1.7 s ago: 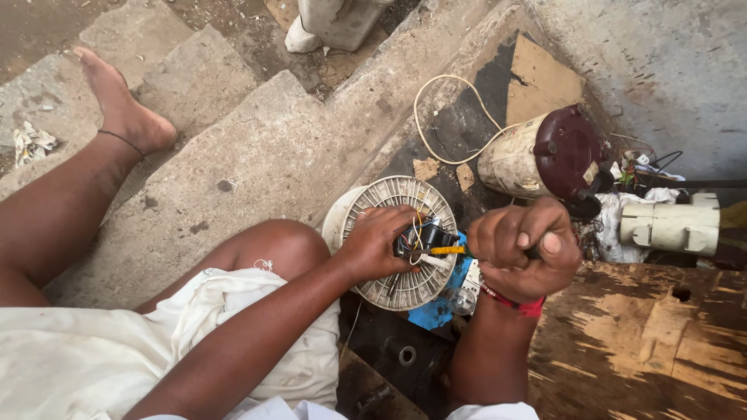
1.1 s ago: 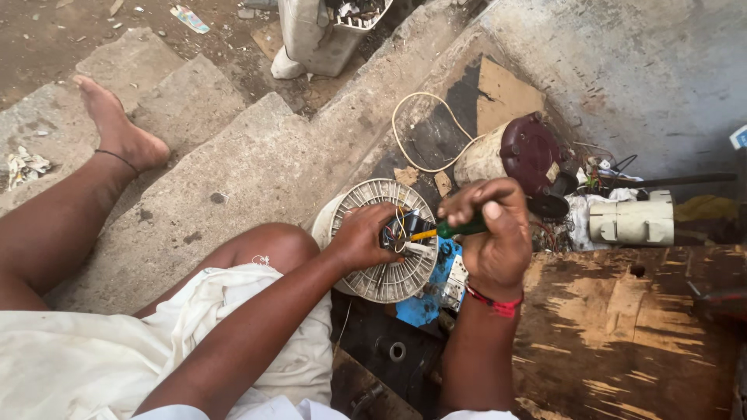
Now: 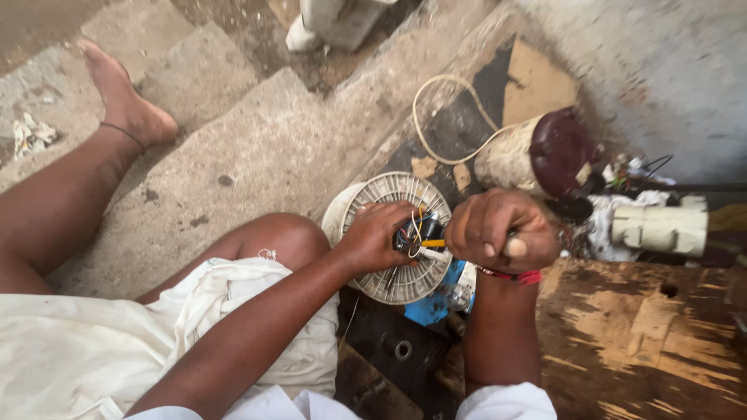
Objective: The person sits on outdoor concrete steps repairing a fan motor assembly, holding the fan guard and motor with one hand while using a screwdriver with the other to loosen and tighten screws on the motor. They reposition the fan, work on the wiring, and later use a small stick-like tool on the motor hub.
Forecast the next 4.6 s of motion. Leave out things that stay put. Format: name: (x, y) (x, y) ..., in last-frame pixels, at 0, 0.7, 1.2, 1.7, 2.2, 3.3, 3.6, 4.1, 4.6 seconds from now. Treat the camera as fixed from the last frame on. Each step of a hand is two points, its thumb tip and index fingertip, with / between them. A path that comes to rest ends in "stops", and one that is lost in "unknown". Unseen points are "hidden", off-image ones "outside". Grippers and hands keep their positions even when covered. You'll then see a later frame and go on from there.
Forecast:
green-handled screwdriver with yellow shaft: (444, 244) (454, 228) (450, 231) (454, 234) (456, 235) (449, 239) (449, 239) (452, 244) (453, 245)
left hand: (412, 265)/(420, 213) (409, 253)/(415, 197) (409, 255)/(417, 202) (407, 253)/(413, 197) (408, 253)/(415, 200) (409, 254)/(417, 200) (409, 255)/(415, 201) (408, 256)/(414, 201) (406, 261)/(414, 209)
right hand: (518, 248)/(501, 250) (507, 193)/(493, 192) (510, 197)/(495, 196) (515, 205)/(504, 203) (521, 209)/(510, 203) (510, 214)/(498, 208) (509, 213)/(497, 207) (516, 226)/(502, 222) (521, 233)/(503, 228)

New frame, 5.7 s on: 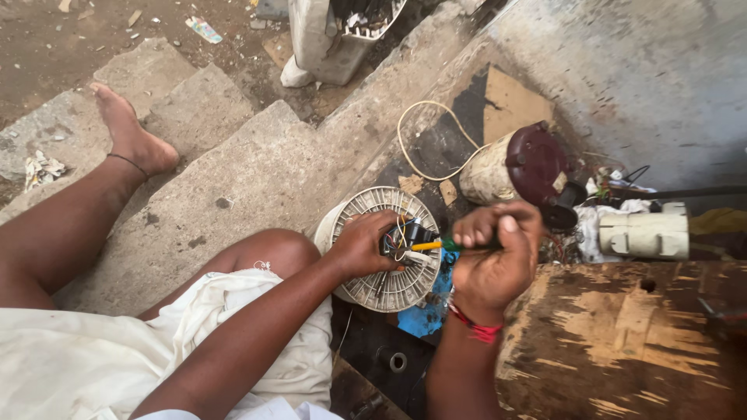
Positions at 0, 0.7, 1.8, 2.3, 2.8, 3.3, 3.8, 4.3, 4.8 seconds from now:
green-handled screwdriver with yellow shaft: (451, 243) (443, 245) (442, 246) (433, 250) (453, 238) (455, 245) (453, 244) (446, 246) (426, 247)
right hand: (509, 224)/(504, 210) (504, 224)/(497, 218) (509, 225)/(497, 226) (487, 236)/(480, 237) (525, 209)/(512, 211) (531, 222)/(514, 224) (526, 222)/(510, 222) (516, 222)/(500, 222) (491, 235)/(470, 244)

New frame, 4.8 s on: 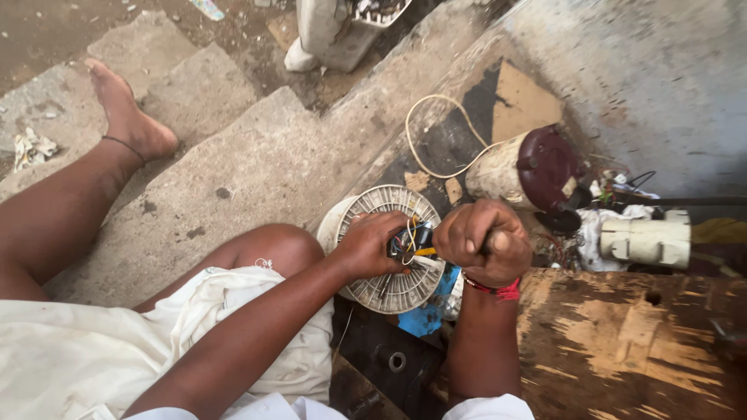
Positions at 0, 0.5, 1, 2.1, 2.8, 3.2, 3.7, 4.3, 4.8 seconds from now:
green-handled screwdriver with yellow shaft: (434, 251) (463, 240) (448, 257) (459, 234) (447, 243) (441, 231) (453, 221) (444, 237) (429, 240)
left hand: (406, 274)/(412, 224) (405, 265)/(411, 212) (397, 279)/(405, 225) (397, 264)/(408, 212) (398, 274)/(410, 220) (400, 274)/(411, 218) (399, 261)/(407, 208) (393, 275)/(405, 220) (398, 273)/(407, 218)
right hand: (502, 242)/(480, 250) (524, 210)/(522, 201) (511, 244)/(508, 234) (519, 214)/(510, 211) (518, 218)/(494, 225) (513, 207)/(492, 219) (508, 188)/(491, 187) (504, 209)/(498, 203) (488, 229)/(474, 236)

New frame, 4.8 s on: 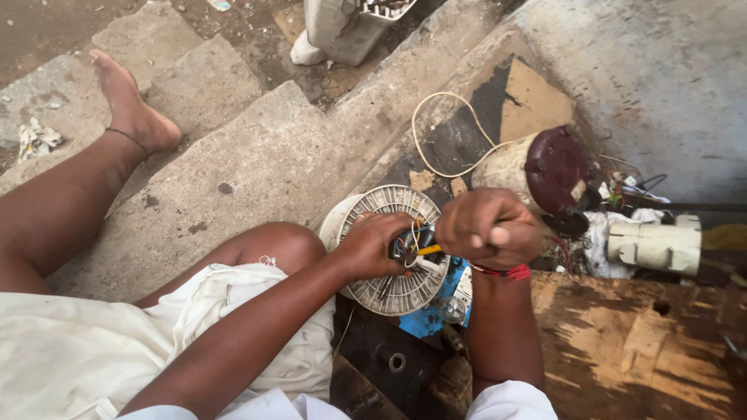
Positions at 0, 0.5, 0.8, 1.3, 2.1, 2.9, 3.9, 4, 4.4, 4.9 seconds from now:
green-handled screwdriver with yellow shaft: (439, 247) (471, 238) (466, 238) (463, 240) (458, 235) (461, 231) (449, 244) (451, 245) (436, 256) (450, 248)
left hand: (406, 278)/(416, 222) (406, 259)/(414, 209) (405, 259)/(415, 207) (407, 262)/(416, 209) (403, 267)/(416, 214) (406, 264)/(416, 212) (401, 275)/(415, 219) (402, 278)/(417, 222) (403, 282)/(414, 224) (410, 264)/(419, 215)
right hand: (500, 237)/(486, 244) (536, 213)/(522, 212) (531, 212)/(514, 217) (526, 211)/(510, 217) (522, 197)/(500, 208) (527, 190)/(505, 200) (514, 212)/(489, 224) (519, 208)/(494, 224) (505, 254)/(489, 263) (520, 235)/(495, 233)

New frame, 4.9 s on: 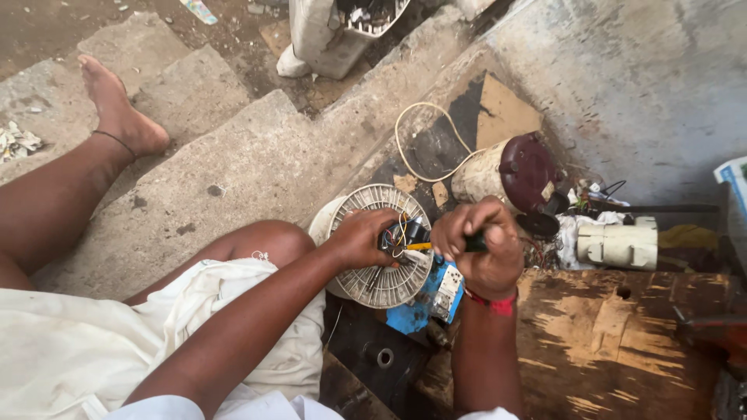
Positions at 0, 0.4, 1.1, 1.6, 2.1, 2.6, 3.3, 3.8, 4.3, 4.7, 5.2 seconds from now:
green-handled screwdriver with yellow shaft: (433, 246) (447, 251) (442, 260) (449, 246) (444, 252) (447, 254) (446, 242) (433, 249) (443, 248) (451, 247) (454, 249)
left hand: (396, 268)/(403, 221) (395, 272)/(402, 217) (401, 285)/(408, 230) (400, 274)/(405, 217) (395, 275)/(403, 220) (397, 288)/(406, 231) (401, 275)/(408, 220) (394, 277)/(405, 223) (398, 291)/(408, 234) (403, 283)/(412, 226) (399, 274)/(408, 219)
right hand: (496, 231)/(474, 231) (509, 235)/(510, 226) (506, 269)/(498, 271) (511, 237)/(500, 234) (505, 242)/(500, 235) (517, 233)/(504, 231) (506, 226)/(486, 220) (497, 235)/(480, 234) (517, 221)/(496, 236) (521, 225)/(502, 230) (527, 235)/(508, 236)

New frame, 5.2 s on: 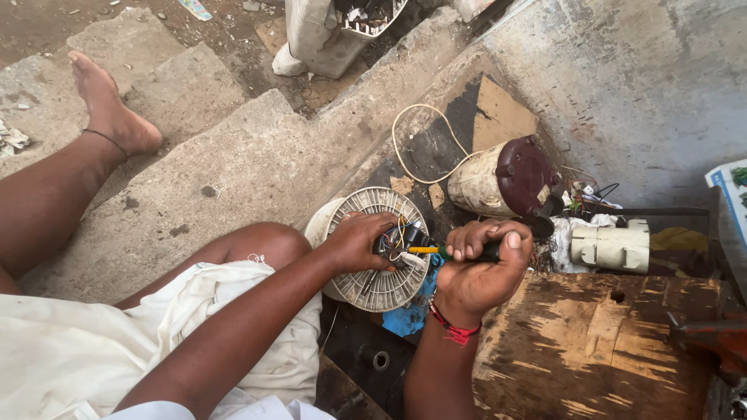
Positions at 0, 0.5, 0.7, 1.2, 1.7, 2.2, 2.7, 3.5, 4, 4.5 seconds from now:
green-handled screwdriver with yellow shaft: (446, 251) (443, 251) (441, 256) (438, 262) (437, 253) (442, 259) (437, 264) (445, 235) (437, 248) (442, 250)
left hand: (390, 274)/(399, 219) (390, 273)/(400, 219) (388, 275)/(399, 224) (385, 290)/(397, 234) (389, 276)/(401, 225) (385, 276)/(397, 224) (384, 294)/(399, 237) (385, 268)/(397, 218) (388, 284)/(399, 230) (388, 280)/(399, 226)
right hand: (517, 237)/(499, 238) (514, 239)/(498, 238) (514, 248)/(497, 245) (514, 255)/(494, 263) (506, 253)/(486, 249) (509, 257)/(510, 244) (479, 270)/(492, 260) (502, 215)/(489, 209) (502, 222)/(490, 223) (514, 228)/(501, 227)

